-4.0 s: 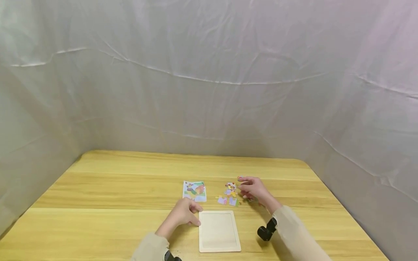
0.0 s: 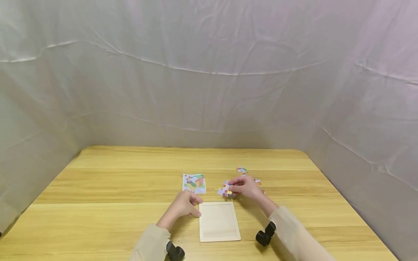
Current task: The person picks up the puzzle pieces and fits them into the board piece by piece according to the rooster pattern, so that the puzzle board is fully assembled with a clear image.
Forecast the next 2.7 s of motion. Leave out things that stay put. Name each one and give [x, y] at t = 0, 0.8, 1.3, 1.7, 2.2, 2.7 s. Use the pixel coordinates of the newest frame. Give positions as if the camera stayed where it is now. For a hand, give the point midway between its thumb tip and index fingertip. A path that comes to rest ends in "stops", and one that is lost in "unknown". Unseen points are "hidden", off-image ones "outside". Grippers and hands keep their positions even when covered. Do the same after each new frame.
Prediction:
puzzle piece with red sun and rooster head: [227, 189] [216, 204] [209, 207] stops
right hand: [230, 187] [219, 200] [212, 204] [212, 205] stops

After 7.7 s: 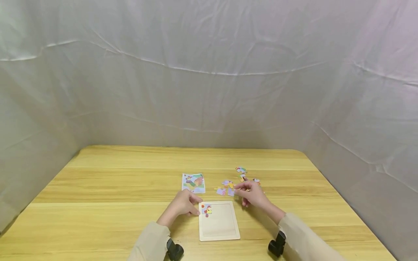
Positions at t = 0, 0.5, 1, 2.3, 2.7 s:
right hand: [236, 191] [248, 175] [249, 167] [246, 171] [249, 170]

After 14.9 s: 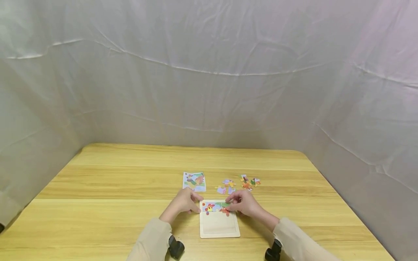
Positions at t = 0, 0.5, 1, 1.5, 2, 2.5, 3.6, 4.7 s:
right hand: [228, 206] [226, 207] [225, 207] [225, 207] [224, 206] [224, 207] [226, 206] [234, 194]

